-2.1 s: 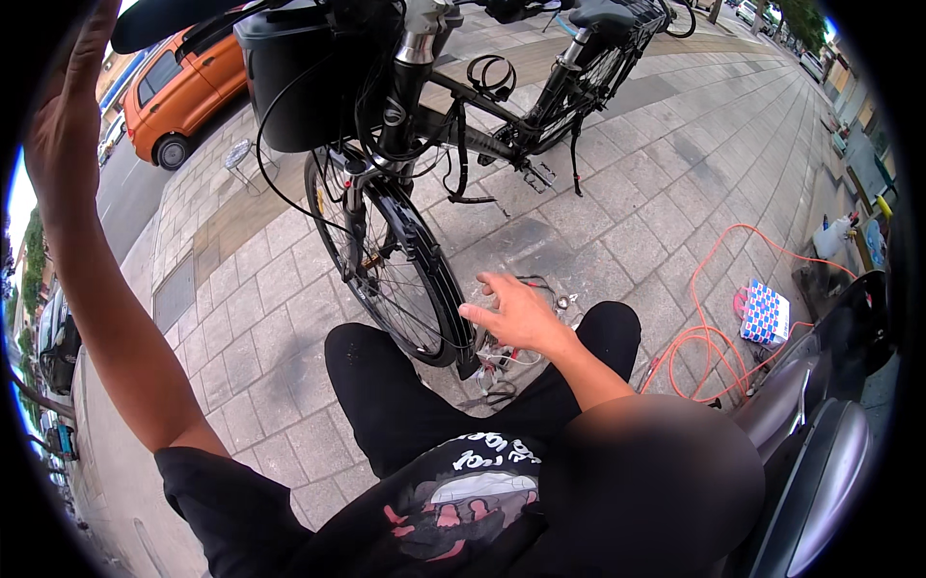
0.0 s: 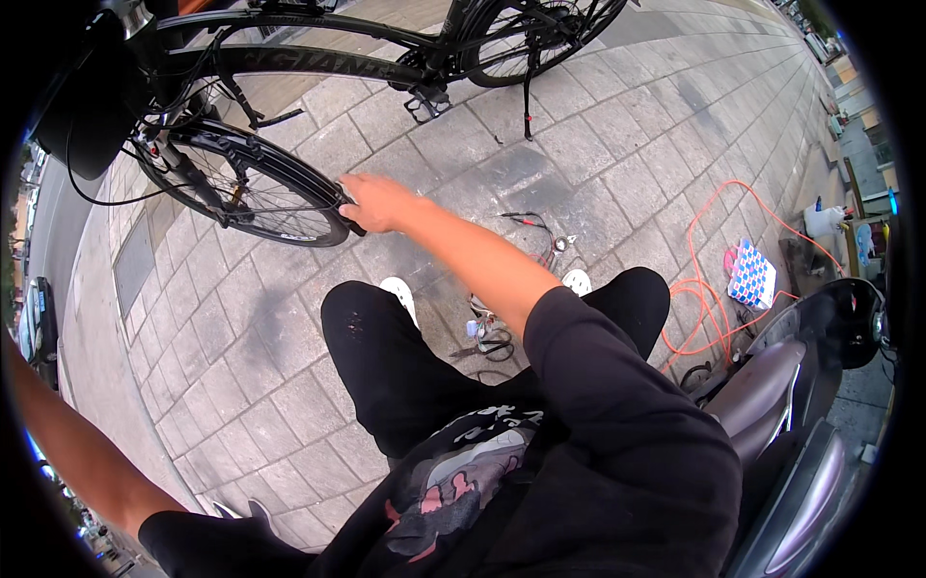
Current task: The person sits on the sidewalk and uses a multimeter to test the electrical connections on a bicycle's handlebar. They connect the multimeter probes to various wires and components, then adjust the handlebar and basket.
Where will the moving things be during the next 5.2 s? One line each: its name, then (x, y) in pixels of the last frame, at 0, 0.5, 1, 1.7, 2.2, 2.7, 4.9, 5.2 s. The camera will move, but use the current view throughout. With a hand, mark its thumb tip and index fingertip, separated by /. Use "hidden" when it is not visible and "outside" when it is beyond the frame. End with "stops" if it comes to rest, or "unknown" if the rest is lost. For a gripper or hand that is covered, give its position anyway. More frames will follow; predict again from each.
black Giant bicycle: (326, 65) (313, 74) (298, 86) (199, 190) (337, 116) (351, 87) (383, 61) (393, 72)
right hand: (346, 207)/(351, 181) (554, 233)/(565, 231) (521, 288)/(520, 295) (519, 301)/(526, 302) (515, 291)/(527, 297) (522, 288)/(531, 288) (541, 245)/(545, 239) (541, 250)/(546, 240)

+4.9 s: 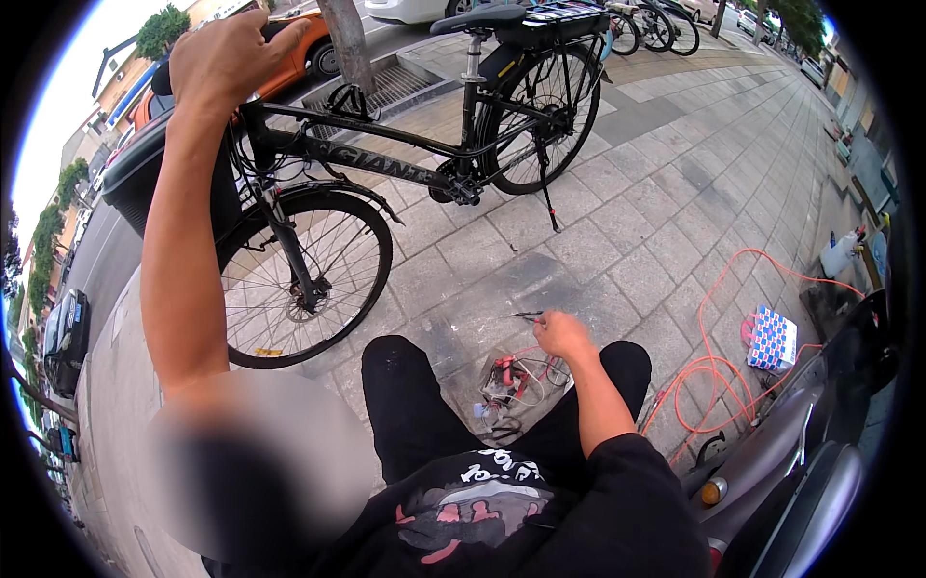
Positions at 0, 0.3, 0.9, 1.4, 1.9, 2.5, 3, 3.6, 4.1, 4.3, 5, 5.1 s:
black Giant bicycle: (383, 162) (389, 169) (316, 198) (274, 208) (226, 228) (259, 205) (259, 197) (255, 201) (287, 188) (269, 176) (280, 141) (280, 145)
black basket lid with red latch: (133, 152) (133, 152) (133, 152) (133, 152) (142, 148) (178, 120) (187, 120) (180, 124) (161, 126) (162, 130) (172, 155) (171, 147)
left hand: (304, 27)/(259, 38) (241, 46)/(208, 66) (242, 37)/(211, 61) (228, 43)/(200, 60) (90, 223)/(90, 209) (109, 186)/(118, 176) (120, 185)/(118, 171) (112, 186)/(110, 173) (103, 215)/(86, 171) (100, 219)/(85, 177) (95, 227)/(78, 195) (98, 216)/(81, 191)
right hand: (540, 328)/(546, 324) (540, 332)/(547, 325) (538, 329)/(543, 325) (454, 222)/(459, 192) (157, 122)/(186, 73) (271, 52)/(287, 35) (300, 41)/(311, 28) (319, 33)/(323, 20) (342, 47)/(337, 26) (339, 55)/(327, 34) (359, 65)/(382, 51) (356, 67)/(375, 53)

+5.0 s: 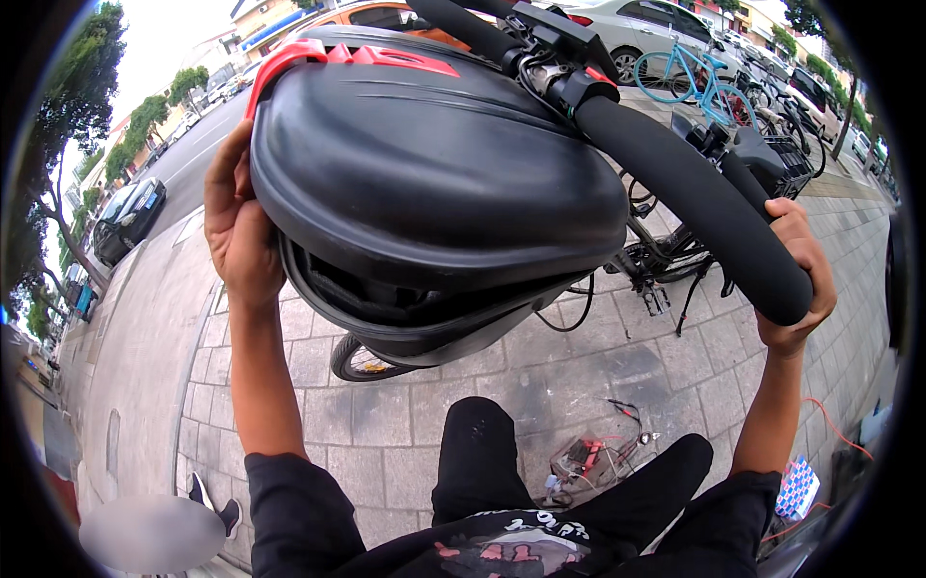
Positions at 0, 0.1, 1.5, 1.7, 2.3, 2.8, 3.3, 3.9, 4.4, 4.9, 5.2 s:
black Giant bicycle: (622, 246) (625, 254) (578, 292) (584, 271) (582, 256) (564, 273) (569, 272) (579, 261) (612, 274) (630, 264) (636, 248)
black basket lid with red latch: (434, 152) (436, 140) hidden (419, 92) stops
left hand: (261, 189)/(240, 125) (273, 176)/(246, 120) (488, 411)/(484, 397) (487, 410)/(485, 400) (492, 407)/(492, 401) (497, 404)/(498, 398) (492, 405)/(493, 398) stops
right hand: (766, 274)/(776, 265) (765, 277)/(773, 266) (560, 100)/(563, 77) (581, 102)/(579, 75) (591, 81)/(591, 61) (462, 61)/(490, 45) (437, 58)/(463, 34) (573, 62)/(570, 43) (385, 62)/(393, 56) (374, 102)/(370, 94) (472, 76)/(476, 54)

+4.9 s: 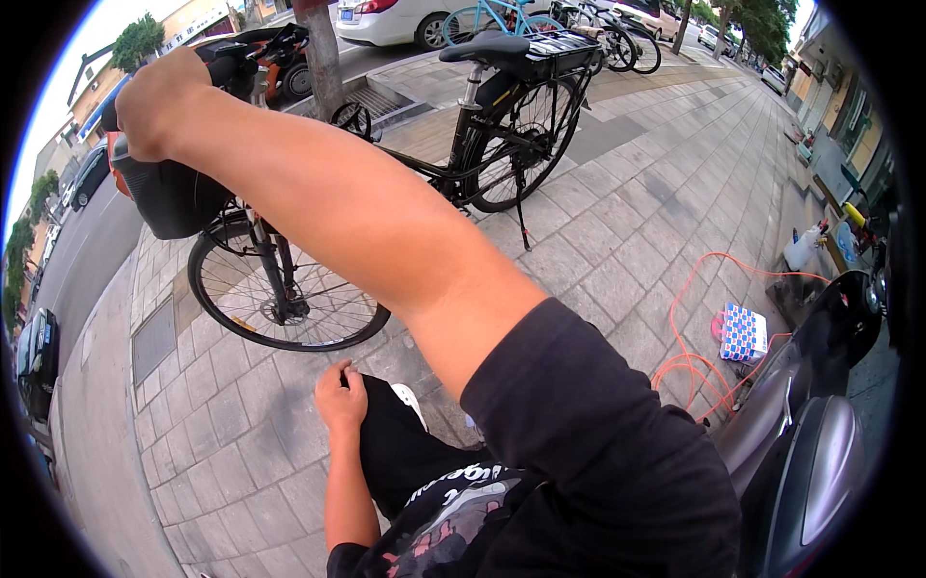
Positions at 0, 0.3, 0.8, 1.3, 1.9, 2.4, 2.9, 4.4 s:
black Giant bicycle: (391, 173) (388, 157) (370, 163) (373, 159) (375, 170) (392, 157) (383, 170) (382, 170)
left hand: (349, 370)/(347, 362) (352, 365)/(350, 358) (349, 364)/(347, 357) (145, 82)/(142, 58) (106, 130)/(111, 139) (89, 138)/(103, 153) (239, 67)/(208, 67) (296, 44)/(271, 50)
right hand: (146, 135)/(146, 131) (201, 86)/(207, 69) (230, 65)/(237, 46) (206, 99)/(216, 79) (498, 57)/(502, 43) (509, 65)/(512, 65) (505, 62)/(508, 59) (501, 62)/(501, 59)

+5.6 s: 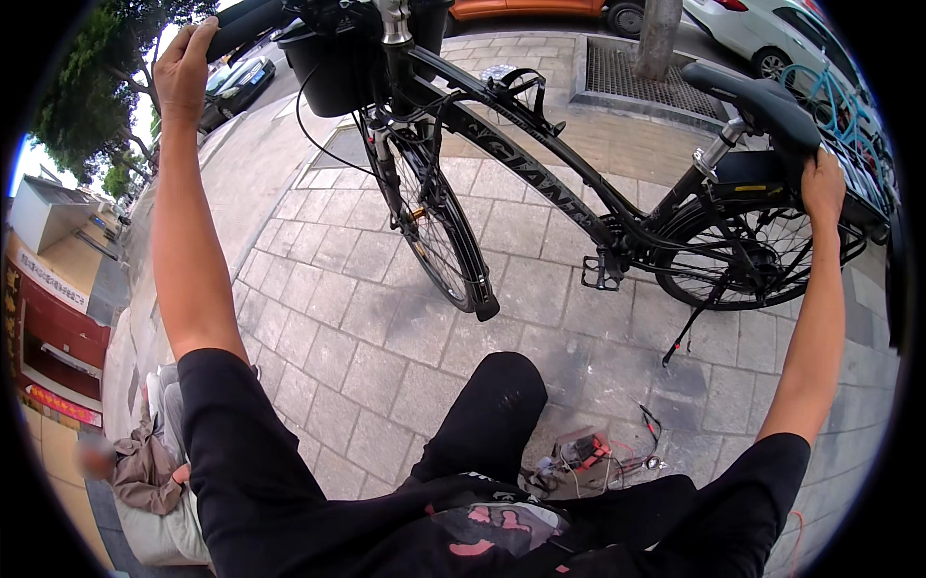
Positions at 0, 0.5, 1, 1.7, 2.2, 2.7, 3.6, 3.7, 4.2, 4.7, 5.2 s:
black Giant bicycle: (543, 181) (532, 179) (546, 186) (551, 191) (561, 192) (559, 188) (564, 184) (569, 182) (551, 185) (539, 197) (509, 218)
left hand: (208, 23)/(215, 26) (226, 10)/(224, 36) outside (373, 19)/outside (279, 25)/outside (228, 36)/(231, 15) (240, 38)/(229, 21) (233, 44)/(222, 26) (311, 21)/outside (286, 11)/outside (226, 68)/(212, 73)

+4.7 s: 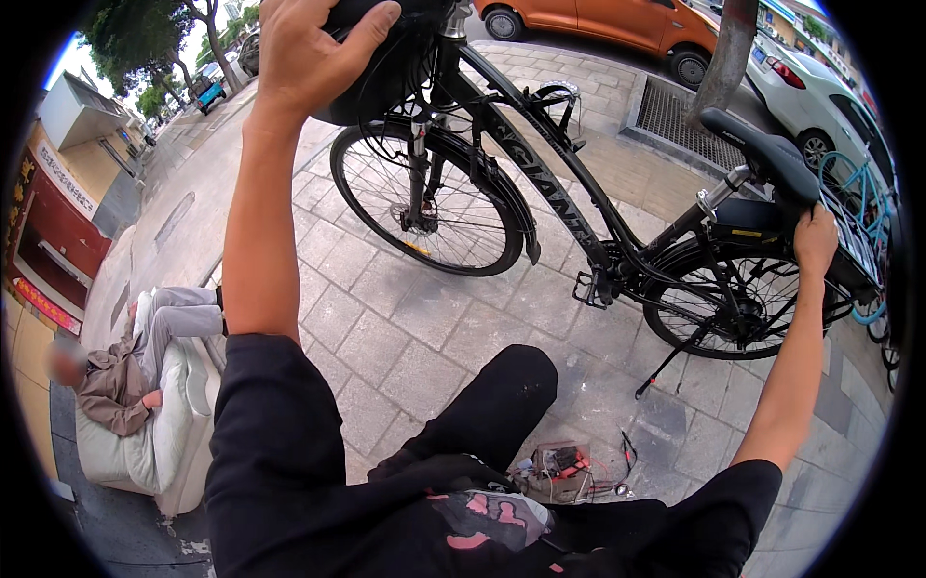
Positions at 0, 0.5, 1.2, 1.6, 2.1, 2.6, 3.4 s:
black Giant bicycle: (550, 195) (522, 206) (544, 219) (550, 215) (517, 194) (505, 198) (502, 204)
left hand: (393, 6)/outside (328, 30)/(311, 30) (496, 78)/(502, 66) (548, 102)/(552, 85) (417, 55)/(404, 38) (325, 65)/(310, 41) (276, 86)/(268, 61)
right hand: (809, 207)/(816, 208) (811, 239)/(818, 239) (813, 226)/(819, 229) (811, 223)/(819, 228) (809, 226)/(817, 230) (812, 242)/(820, 243) (810, 257)/(818, 257)

